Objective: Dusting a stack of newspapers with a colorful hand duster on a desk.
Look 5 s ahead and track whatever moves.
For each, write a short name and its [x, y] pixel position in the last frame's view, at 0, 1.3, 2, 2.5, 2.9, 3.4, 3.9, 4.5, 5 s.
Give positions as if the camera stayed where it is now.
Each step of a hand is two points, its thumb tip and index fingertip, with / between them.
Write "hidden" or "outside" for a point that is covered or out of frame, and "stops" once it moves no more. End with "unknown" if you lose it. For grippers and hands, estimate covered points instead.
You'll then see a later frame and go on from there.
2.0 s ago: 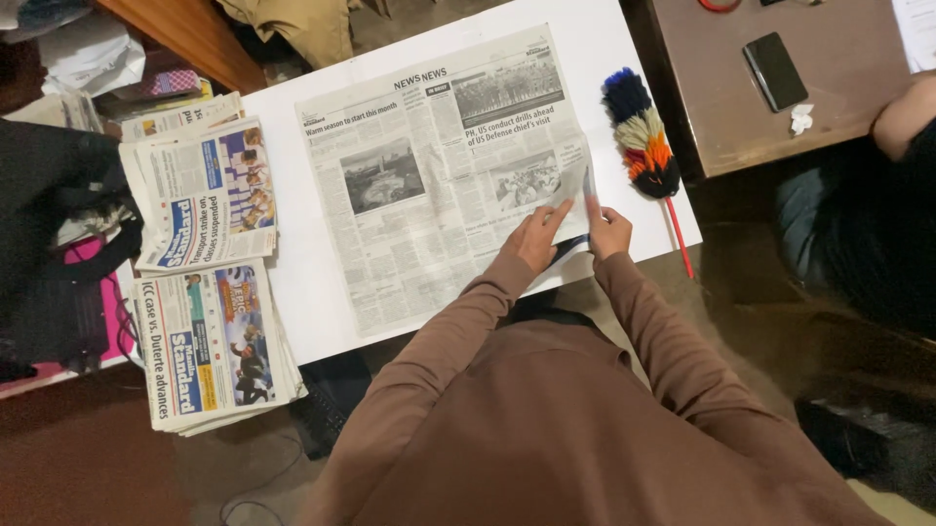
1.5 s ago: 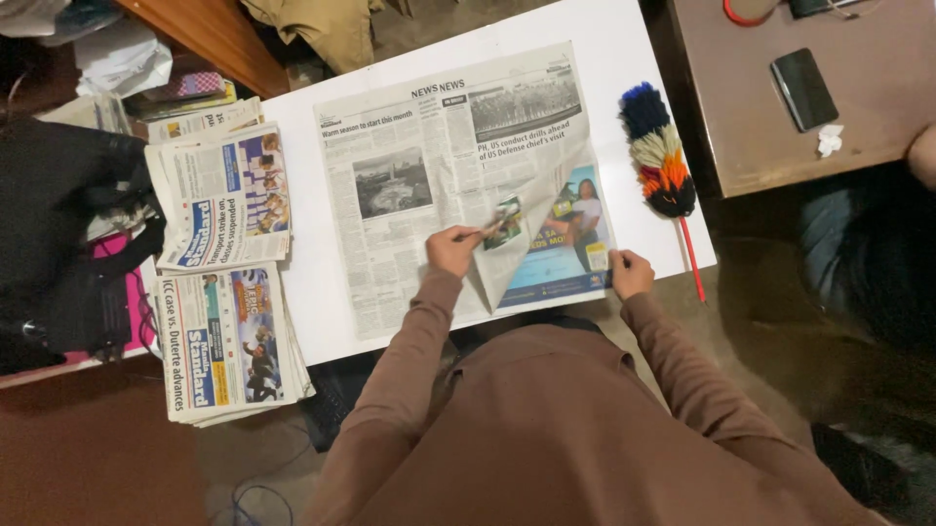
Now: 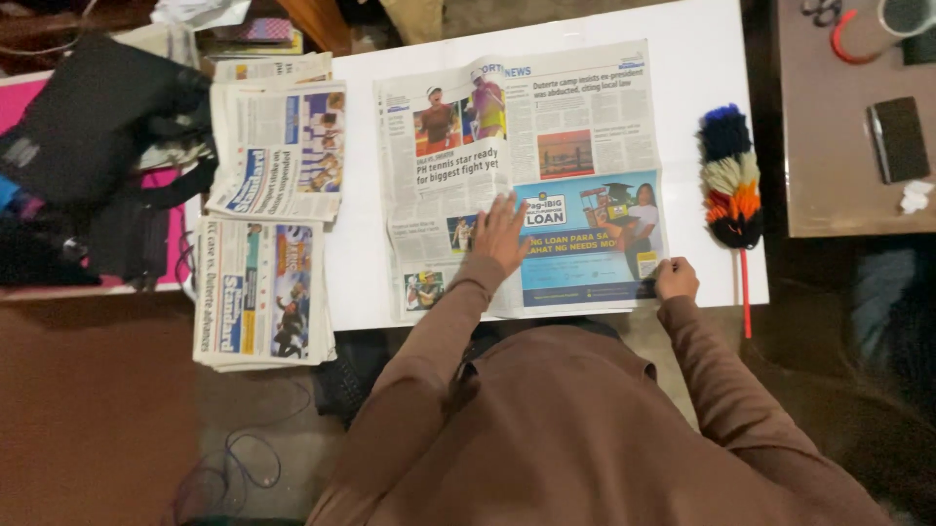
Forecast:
left hand: [530, 238]/[526, 201] [538, 186]/[517, 146] [541, 181]/[519, 138] [465, 133]/[431, 116] [514, 129]/[498, 100] [515, 128]/[504, 108] [523, 133]/[509, 105] [539, 193]/[519, 156] [499, 171]/[475, 144]

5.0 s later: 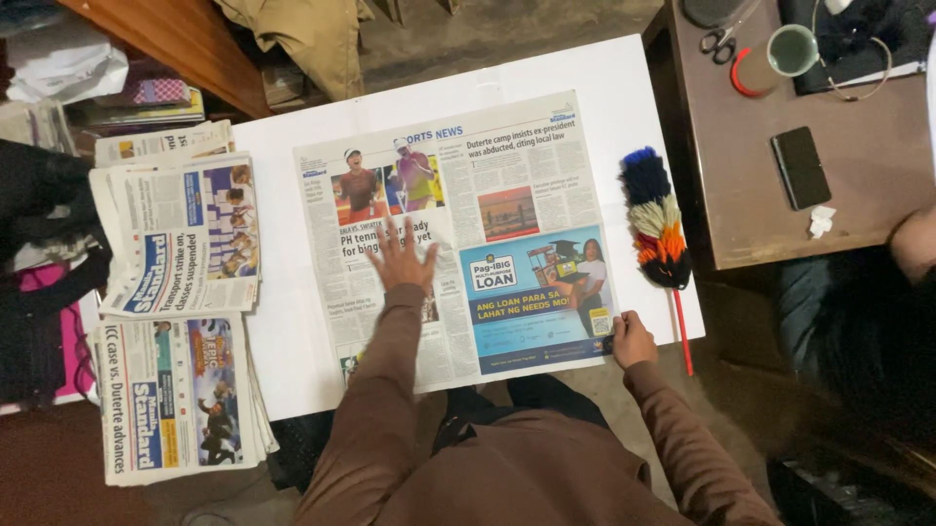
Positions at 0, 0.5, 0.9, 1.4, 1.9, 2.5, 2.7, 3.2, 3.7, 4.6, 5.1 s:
multicolored hand duster with red handle: [657, 224] [657, 224] [657, 224] [657, 224] [657, 224] [657, 224] [657, 224] [657, 224] [657, 224] [556, 189] [404, 342]
left hand: [436, 244]/[408, 217] [431, 197]/[406, 165] [462, 184]/[439, 152] [436, 153]/[430, 139] [435, 208]/[444, 203] [431, 210]/[443, 214] [435, 206]/[444, 209] [469, 188]/[480, 153] [474, 280]/[454, 240] [466, 350]/[448, 308] [376, 438]/[377, 425]
right hand: [617, 318]/[621, 319] [619, 314]/[623, 317] [619, 314]/[623, 315] [620, 316]/[624, 317] [619, 315]/[624, 317] [621, 320]/[626, 320] [623, 320]/[627, 322] [626, 313]/[632, 312] [620, 313]/[637, 296] [512, 278]/[499, 270] [449, 358]/[431, 330]

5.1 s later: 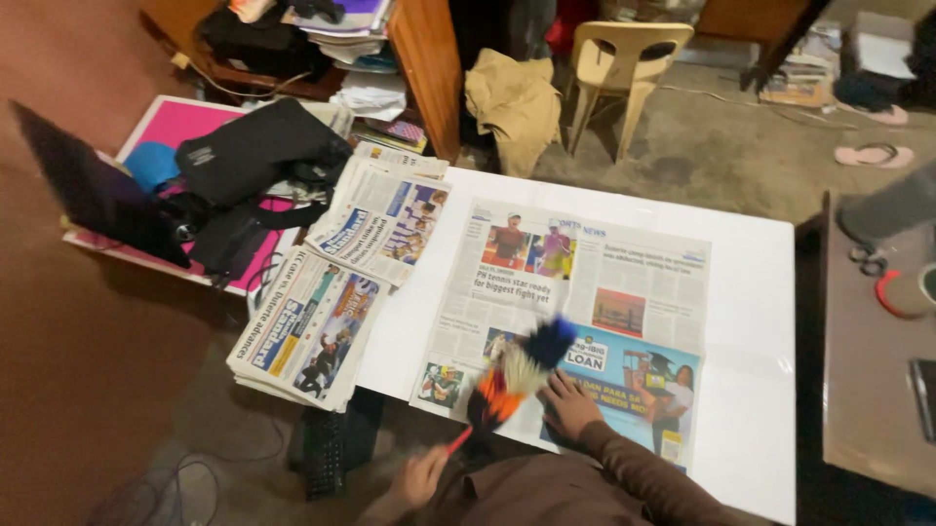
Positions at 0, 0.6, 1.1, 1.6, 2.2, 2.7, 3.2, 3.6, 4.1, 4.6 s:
multicolored hand duster with red handle: [516, 378] [426, 368] [460, 325] [505, 308] [464, 230] [485, 211] [496, 218] [459, 231] [458, 250] [478, 290]
left hand: [444, 457]/[449, 446] [418, 475]/[417, 462] [425, 414]/[425, 403] [440, 363]/[444, 356] [443, 293]/[444, 292] [457, 273]/[458, 271] [459, 286]/[460, 281] [448, 297]/[449, 298] [443, 326]/[448, 322] [440, 365]/[448, 363]

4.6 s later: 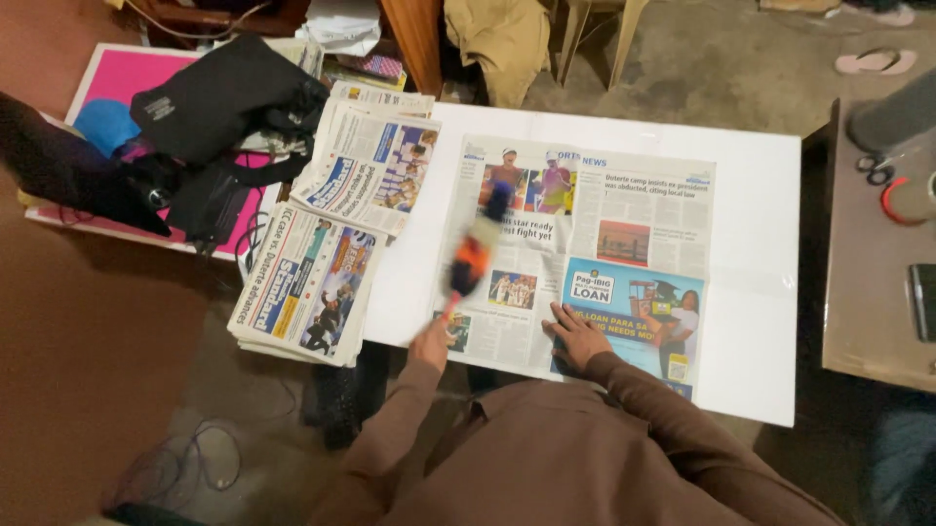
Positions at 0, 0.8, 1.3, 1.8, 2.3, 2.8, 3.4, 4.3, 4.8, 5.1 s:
multicolored hand duster with red handle: [478, 245] [600, 238] [681, 312] [626, 370] [616, 375] [600, 380] [604, 355] [694, 262] [736, 194] [683, 222]
left hand: [444, 324]/[452, 322] [554, 331]/[560, 324] [584, 401]/[612, 383] [574, 378]/[601, 349] [568, 375]/[593, 354] [566, 375]/[580, 357] [565, 378]/[588, 350] [587, 368]/[589, 350] [598, 375]/[596, 356] [603, 374]/[599, 355]
right hand: [555, 350]/[545, 319] [565, 301]/[553, 296] [655, 387]/[653, 384] [627, 445]/[622, 446] [622, 450]/[617, 453] [615, 454]/[615, 458] [624, 430]/[632, 428] [691, 323]/[692, 326] [727, 252]/[729, 253] [722, 283]/[719, 281]

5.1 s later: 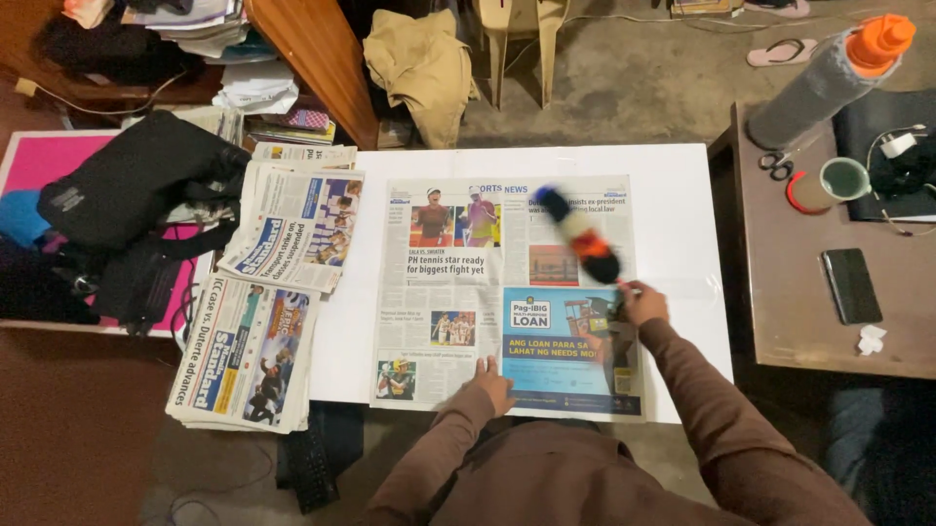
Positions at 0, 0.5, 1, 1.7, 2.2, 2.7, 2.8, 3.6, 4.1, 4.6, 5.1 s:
multicolored hand duster with red handle: [579, 238] [613, 223] [696, 307] [589, 417] [677, 324] [704, 316] stops
left hand: [514, 404]/[512, 383] [514, 408]/[511, 386] [504, 410]/[504, 387] [497, 406]/[507, 382] [491, 415]/[499, 394] [581, 431]/[598, 406] [585, 429]/[601, 409] [593, 422]/[613, 404] [592, 421]/[610, 407] [605, 401]/[609, 389] [608, 394]/[620, 373]
right hand: [618, 295]/[617, 292] [633, 285]/[633, 285] [671, 371]/[675, 368] [601, 507]/[611, 504] [687, 409]/[714, 400] [617, 375]/[637, 367] [623, 369]/[628, 369] [632, 384]/[633, 379] [631, 394]/[630, 390] [643, 387]/[631, 388] [632, 375]/[618, 373]

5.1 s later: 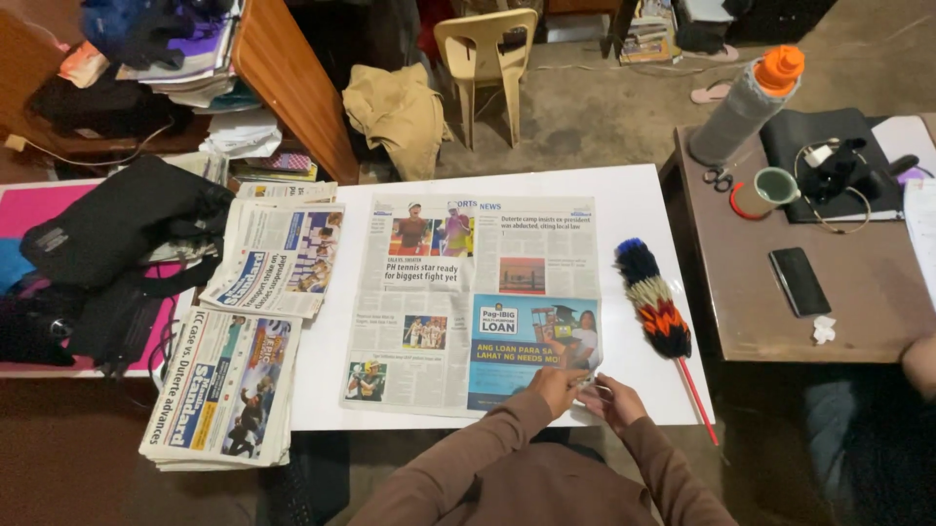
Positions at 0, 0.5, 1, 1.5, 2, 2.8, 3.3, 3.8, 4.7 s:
left hand: [576, 389]/[586, 368] [583, 389]/[581, 373] [575, 391]/[571, 369] [576, 404]/[566, 378] [572, 380]/[573, 367] [559, 386]/[558, 370] [557, 384]/[551, 377] [503, 358]/[500, 352] [341, 398]/[342, 403]
right hand: [600, 373]/[589, 374] [599, 368]/[587, 372] [585, 373]/[571, 376] [583, 373]/[571, 376] [582, 366]/[570, 373] [588, 370]/[581, 370] [590, 369]/[583, 371] [586, 373]/[585, 378] [581, 373]/[583, 376]

